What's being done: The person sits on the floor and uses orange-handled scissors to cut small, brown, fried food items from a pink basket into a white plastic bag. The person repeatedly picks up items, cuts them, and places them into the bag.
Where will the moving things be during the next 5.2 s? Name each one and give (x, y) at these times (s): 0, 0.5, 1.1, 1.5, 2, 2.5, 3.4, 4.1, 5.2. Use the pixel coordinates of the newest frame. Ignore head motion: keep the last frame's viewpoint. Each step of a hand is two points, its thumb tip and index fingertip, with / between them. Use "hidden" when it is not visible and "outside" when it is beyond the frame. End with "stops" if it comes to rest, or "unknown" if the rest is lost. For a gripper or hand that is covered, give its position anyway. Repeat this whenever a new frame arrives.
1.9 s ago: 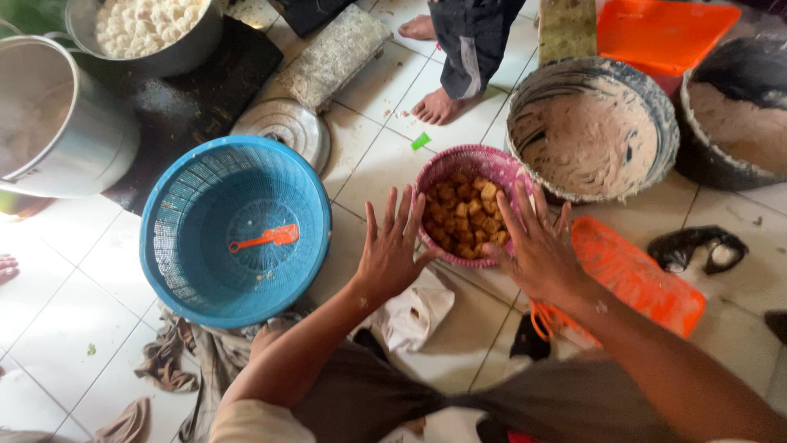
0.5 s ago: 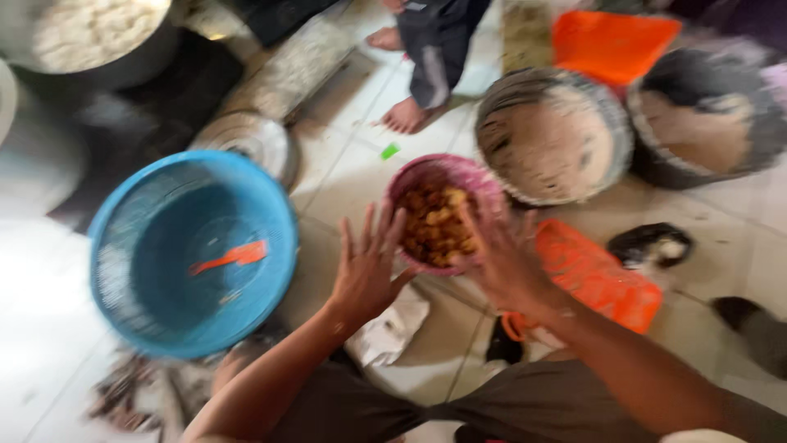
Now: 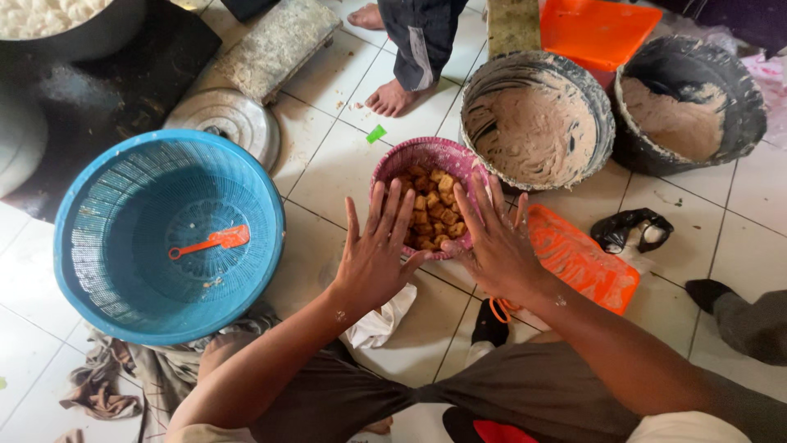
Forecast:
orange-handled scissors: (498, 305) (498, 305) (498, 305) (498, 305) (483, 270) (467, 281) (468, 241) (448, 249) (491, 233)
white plastic bag: (379, 317) (379, 317) (379, 317) (379, 317) (370, 279) (368, 295) (358, 294) (368, 290) (370, 272)
left hand: (430, 255)/(408, 191) (419, 281)/(410, 262) (372, 309)/(355, 300) (373, 310)/(363, 311) (384, 277)/(380, 272) (325, 288)/(312, 258) (371, 297)/(367, 281) (376, 309)/(377, 289) (426, 215)/(435, 213)
right hand: (444, 247)/(460, 188) (456, 279)/(454, 243) (482, 274)/(491, 262) (495, 263)/(510, 260) (488, 302)/(507, 298) (473, 309)/(484, 296) (460, 291)/(454, 285) (429, 250)/(419, 252) (492, 300)/(446, 297)

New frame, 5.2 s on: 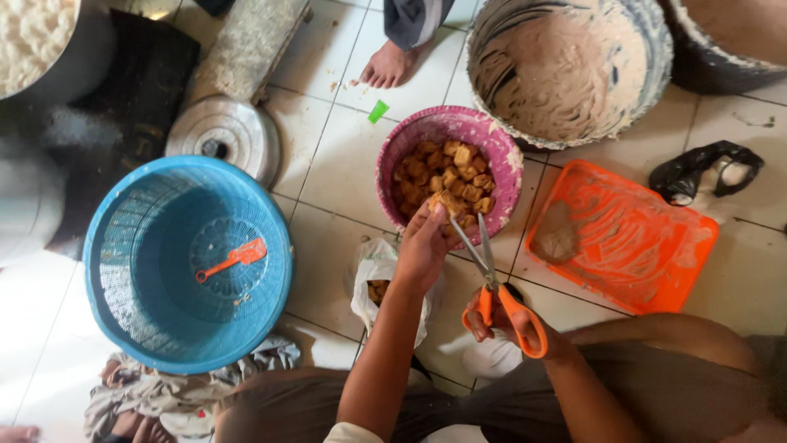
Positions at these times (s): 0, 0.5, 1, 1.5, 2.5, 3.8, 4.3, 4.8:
orange-handled scissors: (492, 283) (501, 276) (513, 268) (494, 276) (524, 266) (493, 295) (518, 277) (505, 271)
white plastic bag: (384, 285) (384, 285) (399, 289) (399, 287) (379, 311) (379, 311) (379, 311) (393, 290)
fried tofu piece: (441, 204) (468, 231) hidden hidden hidden hidden hidden hidden
fried tofu piece: hidden hidden hidden hidden hidden (448, 207) (457, 193) hidden
left hand: (437, 210)/(448, 205) (474, 233)/(479, 225) (392, 280)/(389, 271) (393, 289)/(391, 286) (437, 228)/(417, 203) (443, 212)/(453, 204) (462, 196)/(452, 183) (394, 294)/(388, 285)
right hand: (525, 313)/(472, 305) (505, 306)/(490, 296) (522, 299)/(498, 287) (501, 303)/(481, 294) (529, 291)/(512, 285) (532, 322)/(475, 318) (524, 301)/(500, 291) (525, 297)/(487, 290)

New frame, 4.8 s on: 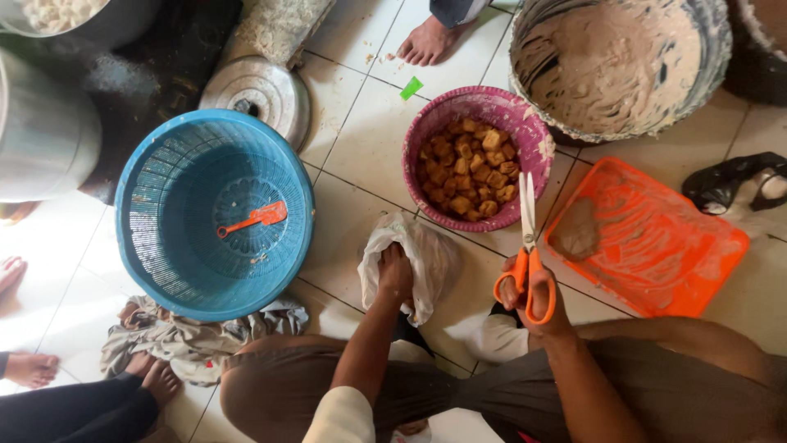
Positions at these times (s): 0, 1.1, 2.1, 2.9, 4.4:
orange-handled scissors: (529, 250) (519, 276) (531, 260) (507, 273) (522, 269)
left hand: (408, 270)/(402, 261) (483, 206)/(499, 204) (413, 254)/(409, 247) (424, 217)/(429, 219) (403, 278)/(409, 260)
right hand: (546, 278)/(507, 269) (559, 303)/(497, 299) (532, 282)/(510, 279) (542, 303)/(489, 295) (527, 295)/(501, 289)

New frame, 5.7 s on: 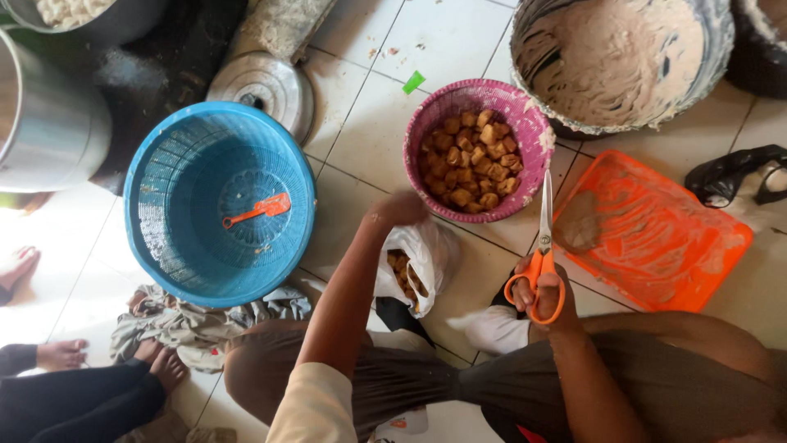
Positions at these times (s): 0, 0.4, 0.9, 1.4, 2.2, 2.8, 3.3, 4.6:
orange-handled scissors: (545, 250) (527, 246) (505, 262) (512, 270) (526, 249) (526, 251) (508, 271) (521, 260)
white plastic bag: (416, 262) (406, 253) (396, 263) (396, 263) (409, 252) (408, 257) (403, 269) (403, 269)
fried tofu piece: hidden hidden (453, 184) (488, 201) hidden hidden hidden hidden
left hand: (427, 207)/(417, 186) (416, 252)/(405, 242) (449, 175)/(458, 179) (489, 205)/(495, 196) (424, 274)/(418, 256) (411, 266)/(411, 257) (471, 190)/(480, 179) (470, 206)/(463, 163)
right hand: (552, 280)/(522, 270) (533, 270)/(506, 267) (534, 290)/(484, 285) (549, 295)/(486, 292) (530, 275)/(502, 272) (532, 274)/(501, 273) (541, 295)/(483, 293) (525, 290)/(501, 285)

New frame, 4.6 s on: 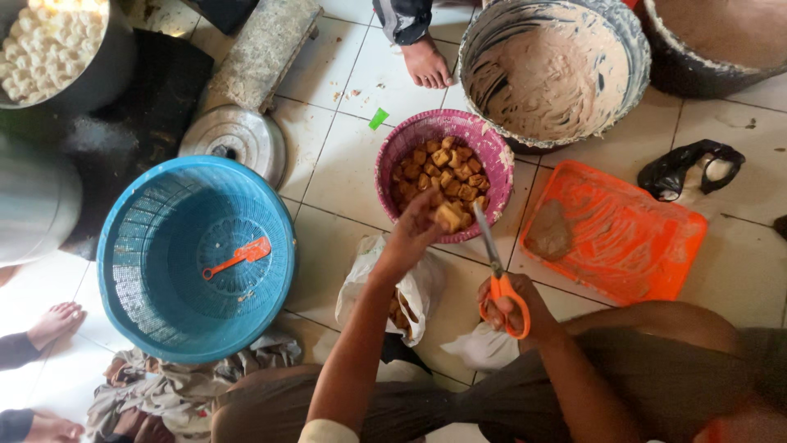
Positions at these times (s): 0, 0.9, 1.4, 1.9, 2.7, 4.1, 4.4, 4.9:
orange-handled scissors: (498, 273) (499, 267) (478, 282) (494, 282) (494, 264) (480, 293) (484, 292) (509, 264)
white plastic bag: (396, 290) (396, 284) (381, 290) (381, 290) (393, 281) (371, 291) (371, 291) (397, 284)
fried tofu piece: hidden hidden (425, 212) (469, 243) hidden hidden hidden hidden
fried tofu piece: hidden hidden hidden hidden hidden (438, 221) (457, 238) hidden
left hand: (444, 228)/(431, 188) (399, 304)/(388, 284) (413, 204)/(425, 206) (476, 254)/(476, 249) (415, 300)/(407, 290) (433, 222)/(422, 199) (462, 245)/(445, 208) (385, 287)/(380, 277)
right hand: (505, 302)/(484, 301) (500, 288)/(484, 291) (507, 303)/(461, 310) (514, 303)/(471, 310) (503, 284)/(477, 291) (508, 311)/(462, 321) (491, 323)/(468, 320) (512, 290)/(486, 291)

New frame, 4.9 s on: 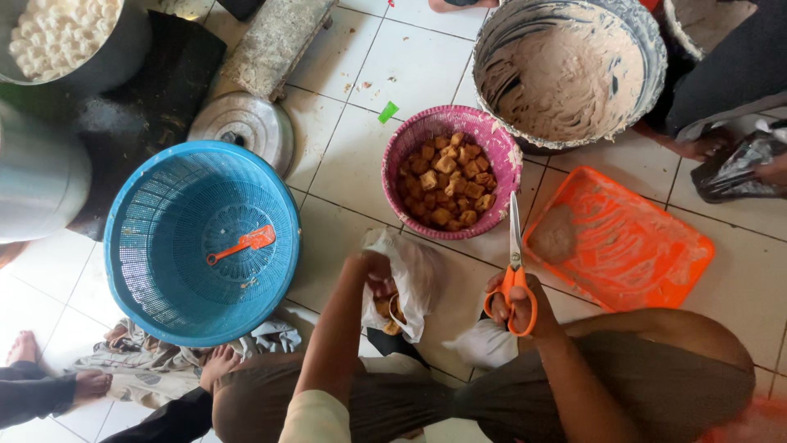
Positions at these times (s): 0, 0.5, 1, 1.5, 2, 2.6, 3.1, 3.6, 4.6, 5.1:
orange-handled scissors: (515, 266) (503, 266) (490, 269) (490, 282) (526, 259) (504, 265) (506, 267) (484, 291) (528, 264) (513, 263)
white plastic bag: (401, 281) (391, 280) (389, 273) (389, 273) (389, 273) (392, 280) (398, 282) (383, 282) (383, 282) (392, 282)
fried tofu piece: hidden hidden (429, 253) (458, 211) (444, 191) hidden hidden hidden hidden hidden
fried tofu piece: hidden hidden hidden hidden hidden hidden hidden (445, 214) (453, 183) hidden
left hand: (389, 283)/(384, 272) (403, 291)/(396, 281) (420, 252)/(426, 245) (453, 215)/(463, 214) (454, 193)/(436, 171) (412, 318)/(409, 304) (393, 308)/(388, 302) (446, 215)/(453, 205) (459, 198)/(442, 178) (404, 315)/(399, 297)
right hand: (518, 291)/(490, 291) (503, 287)/(482, 291) (507, 292)/(470, 298) (518, 301)/(464, 318) (524, 281)/(500, 281) (508, 290)/(483, 288) (509, 289)/(488, 287) (509, 316)/(459, 321) (522, 286)/(503, 287) (511, 285)/(488, 287)

